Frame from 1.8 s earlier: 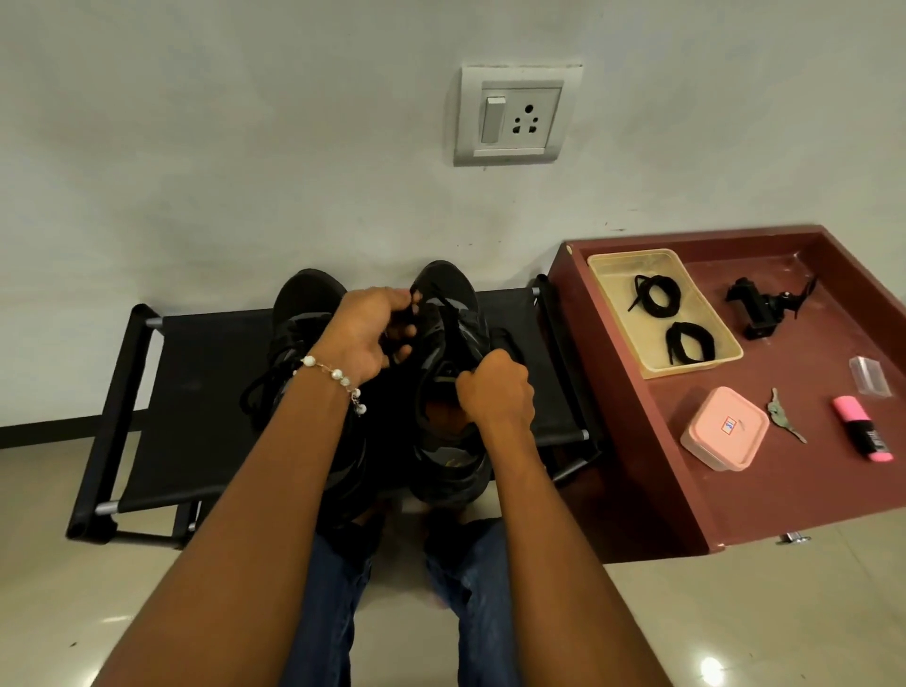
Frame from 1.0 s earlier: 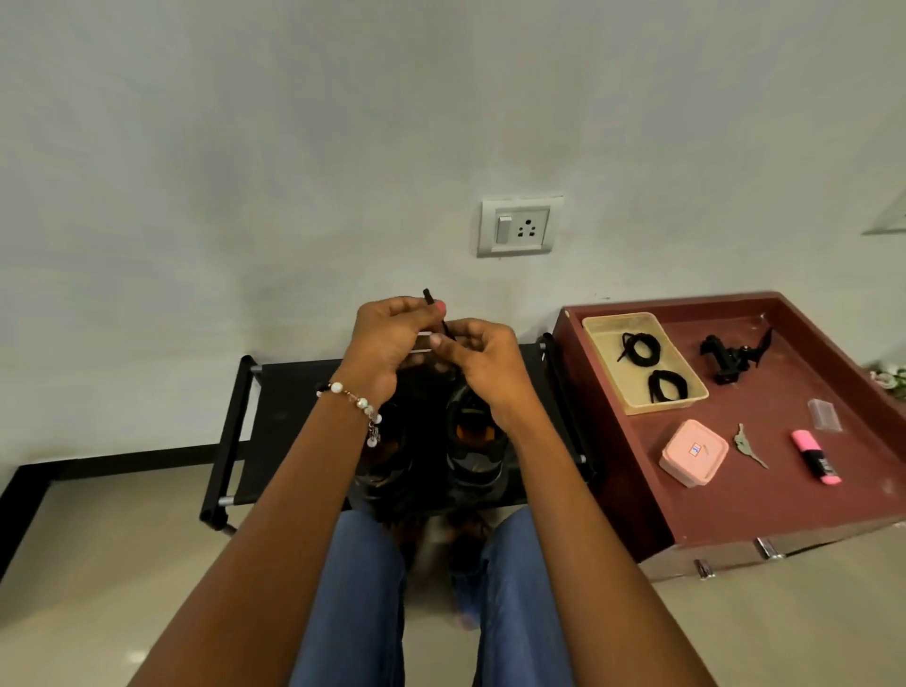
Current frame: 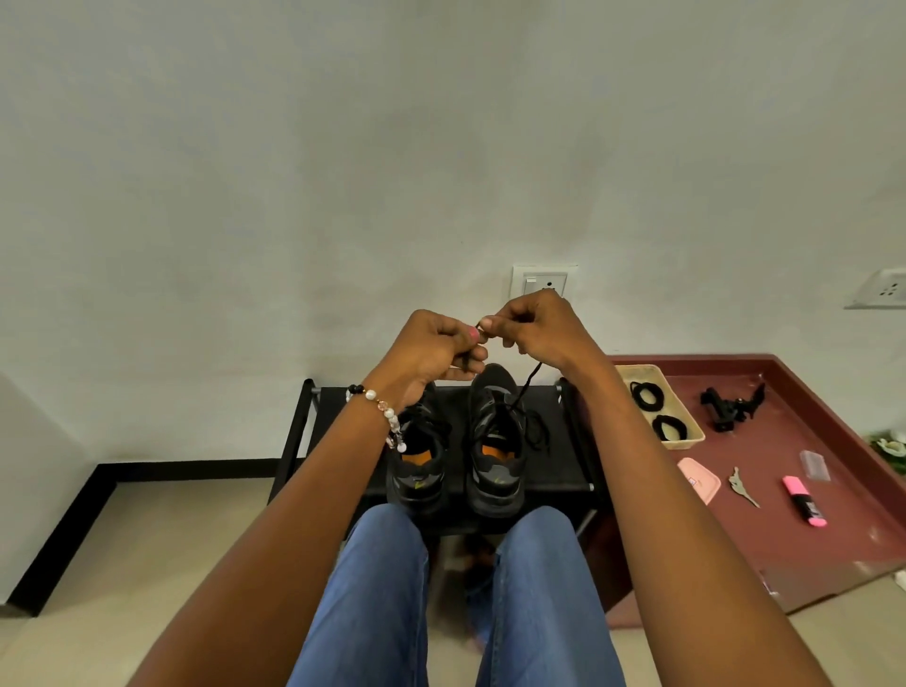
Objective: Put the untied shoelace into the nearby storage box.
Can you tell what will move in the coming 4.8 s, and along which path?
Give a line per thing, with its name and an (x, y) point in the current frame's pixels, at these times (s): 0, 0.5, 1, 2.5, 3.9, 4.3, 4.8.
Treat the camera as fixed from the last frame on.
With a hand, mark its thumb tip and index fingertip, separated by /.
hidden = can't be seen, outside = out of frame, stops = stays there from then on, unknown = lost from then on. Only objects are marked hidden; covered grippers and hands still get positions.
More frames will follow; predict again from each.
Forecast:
black shoelace: (484, 331) (469, 320) (469, 318) (486, 353) (482, 366) (475, 344) (513, 369)
left hand: (475, 334)/(485, 341) (462, 329)/(474, 311) (461, 310)/(474, 296) (481, 344)/(506, 348) (468, 370)/(492, 361) (454, 319)/(489, 327) (504, 345)/(525, 357)
right hand: (481, 317)/(489, 331) (478, 357)/(480, 367) (485, 365)/(482, 383) (501, 306)/(495, 321) (487, 332)/(487, 350) (490, 345)/(476, 350) (520, 367)/(516, 374)

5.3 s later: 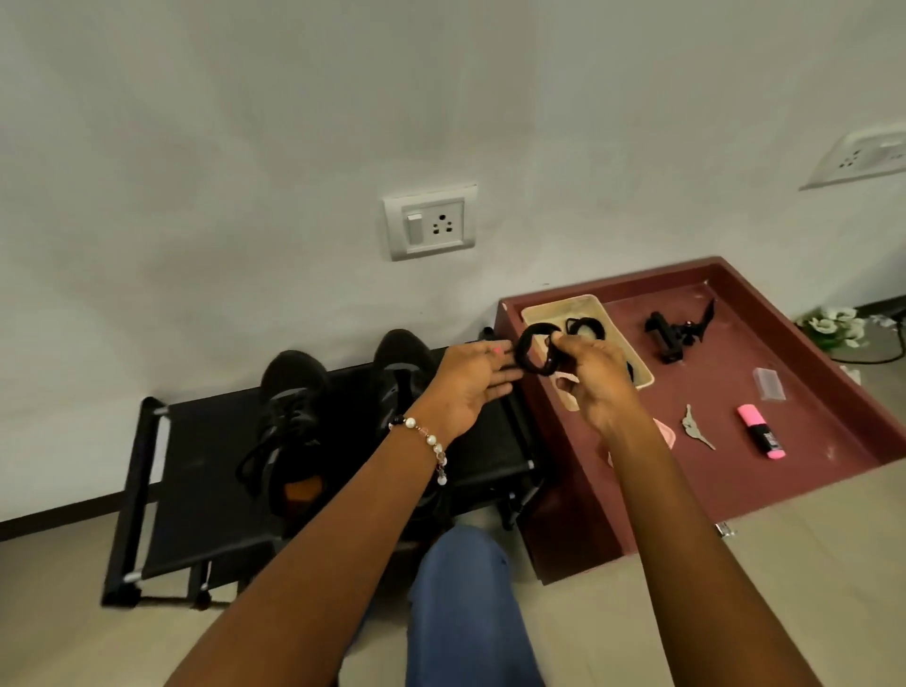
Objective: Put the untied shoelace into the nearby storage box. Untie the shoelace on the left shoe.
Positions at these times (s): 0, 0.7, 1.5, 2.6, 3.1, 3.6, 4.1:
black shoelace: (283, 432) (283, 432) (283, 432) (301, 434) (316, 414) (301, 414) (287, 417)
left hand: (498, 358)/(511, 347) (488, 357)/(499, 355) (405, 390)/(422, 383) (294, 456)/(272, 434) (284, 457)/(268, 435) (276, 451)/(263, 430) (274, 448)/(261, 433)
right hand: (550, 337)/(551, 344) (553, 331)/(565, 343) (490, 365)/(483, 367) (302, 448)/(303, 426) (364, 374)/(350, 380) (357, 360)/(345, 368) (272, 418)/(277, 427)

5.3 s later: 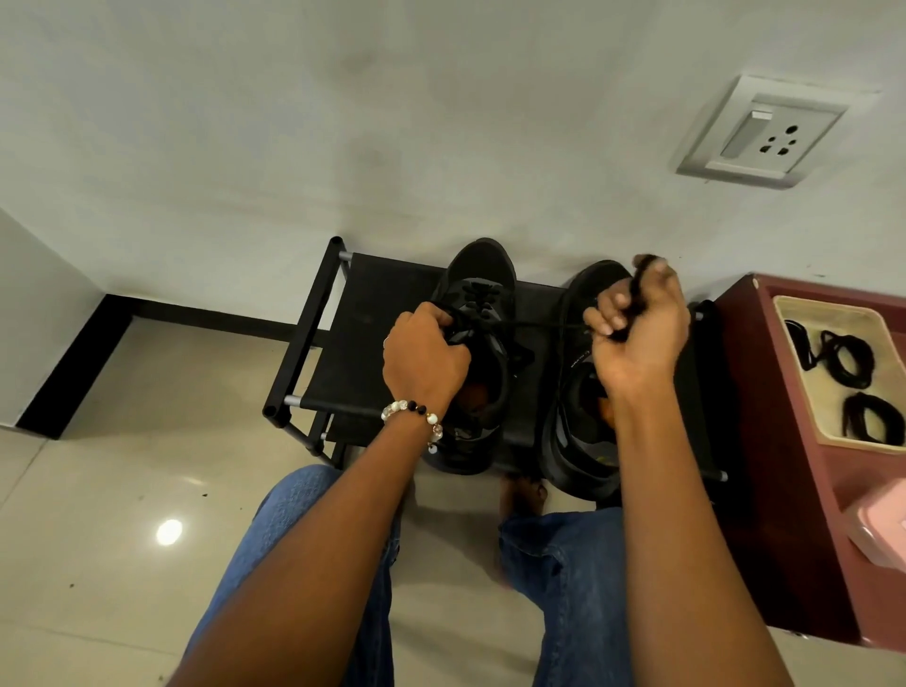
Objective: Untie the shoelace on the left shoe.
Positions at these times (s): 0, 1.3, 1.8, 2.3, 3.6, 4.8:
black shoelace: (531, 323) (484, 314) (495, 311) (480, 319) (489, 309) (436, 304)
left hand: (456, 342)/(448, 316) (474, 347)/(467, 311) (481, 308)/(477, 317) (472, 319)/(467, 310) (456, 303)/(455, 319) (387, 302)/(363, 244)
right hand: (641, 265)/(628, 270) (510, 294)/(507, 300) (530, 306)/(534, 292) (476, 335)/(486, 312) (524, 315)/(540, 275) (478, 351)/(486, 308)

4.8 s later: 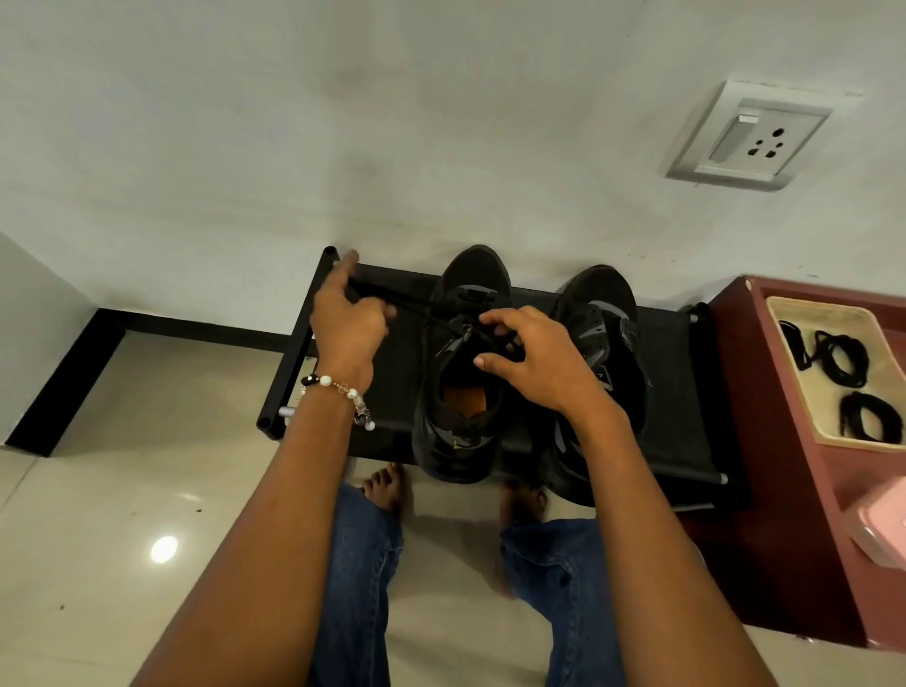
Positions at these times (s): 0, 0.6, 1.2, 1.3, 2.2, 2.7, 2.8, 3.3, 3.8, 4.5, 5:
black shoelace: (432, 312) (468, 315) (484, 322) (486, 322) (482, 318) (485, 321) (486, 322) (438, 322) (487, 325) (485, 329) (463, 316)
left hand: (382, 311)/(357, 253) (452, 305)/(455, 285) (477, 326)/(473, 321) (476, 325)/(472, 324) (471, 311)/(474, 305) (481, 347)/(484, 320) (483, 335)/(478, 333) (374, 260)/(379, 257) (483, 334)/(477, 331) (486, 345)/(487, 323) (432, 292)/(439, 301)
right hand: (475, 357)/(482, 314) (481, 346)/(493, 324) (490, 351)/(508, 368) (491, 352)/(505, 372) (491, 356)/(505, 366) (489, 358)/(502, 363) (489, 357)/(502, 366) (492, 357)/(505, 370) (490, 355)/(505, 361) (492, 356)/(505, 362) (494, 356)/(506, 370)

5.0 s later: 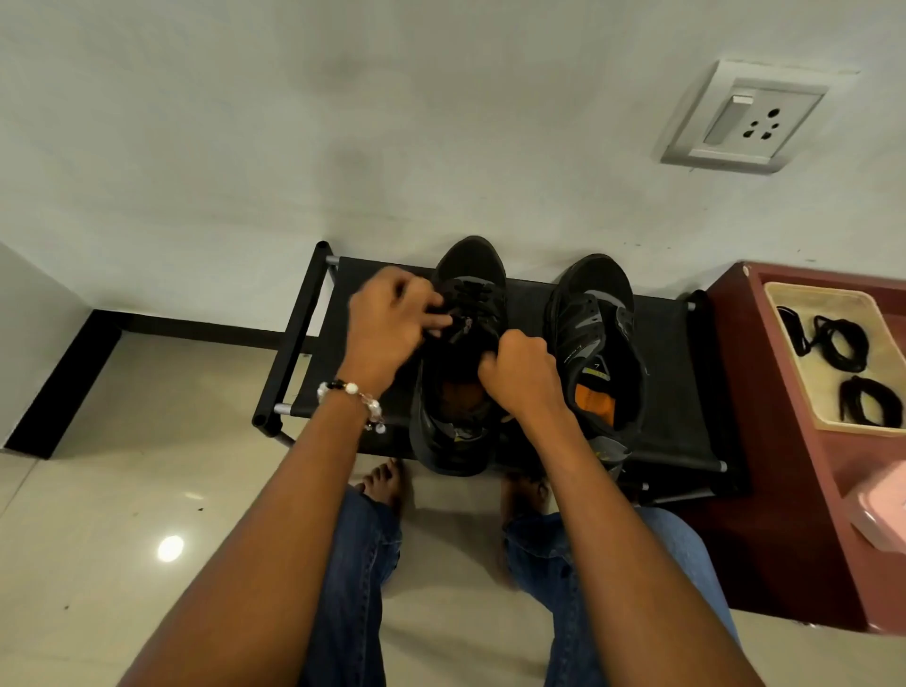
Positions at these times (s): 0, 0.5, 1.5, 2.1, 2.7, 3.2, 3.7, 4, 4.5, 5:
black shoelace: (456, 309) (463, 318) (450, 315) (472, 300) (496, 307) (455, 313) (470, 300) (454, 315) (511, 293) (466, 310)
left hand: (424, 285)/(431, 294) (460, 326)/(437, 324) (443, 339)/(422, 346) (437, 340)/(419, 350) (439, 336)/(423, 353) (437, 336)/(421, 347) (435, 339)/(424, 351) (437, 337)/(422, 347) (434, 337)/(424, 355) (461, 346)/(424, 355)
right hand: (489, 348)/(502, 362) (472, 330)/(473, 303) (463, 329)/(464, 318) (501, 299)/(490, 271) (562, 280)/(559, 275) (463, 317)/(460, 318) (491, 286)/(490, 278) (465, 322)/(461, 322) (572, 266)/(560, 265) (519, 303)/(534, 324)

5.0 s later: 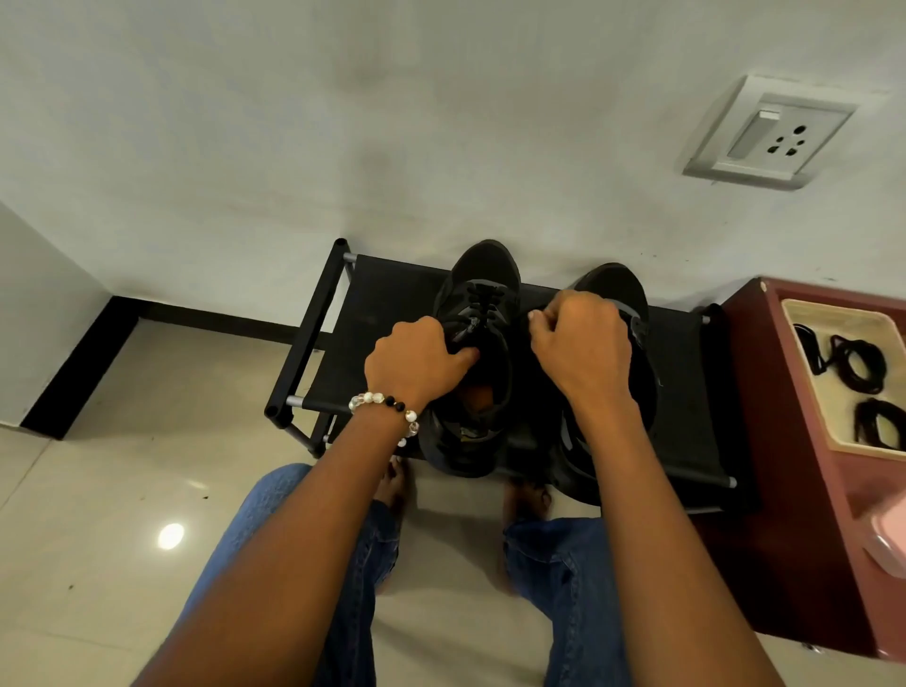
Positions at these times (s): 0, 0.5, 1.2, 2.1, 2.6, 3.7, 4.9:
black shoelace: (481, 312) (491, 311) (503, 317) (499, 311) (475, 303) (493, 310) (498, 310)
left hand: (475, 347)/(437, 354) (478, 322)/(489, 299) (492, 320)/(484, 317) (488, 318)/(480, 322) (458, 282)/(451, 250) (487, 322)/(492, 306) (492, 315)/(483, 310)
right hand: (534, 307)/(548, 329) (497, 340)/(512, 348) (517, 341)/(521, 364) (508, 342)/(517, 357) stops

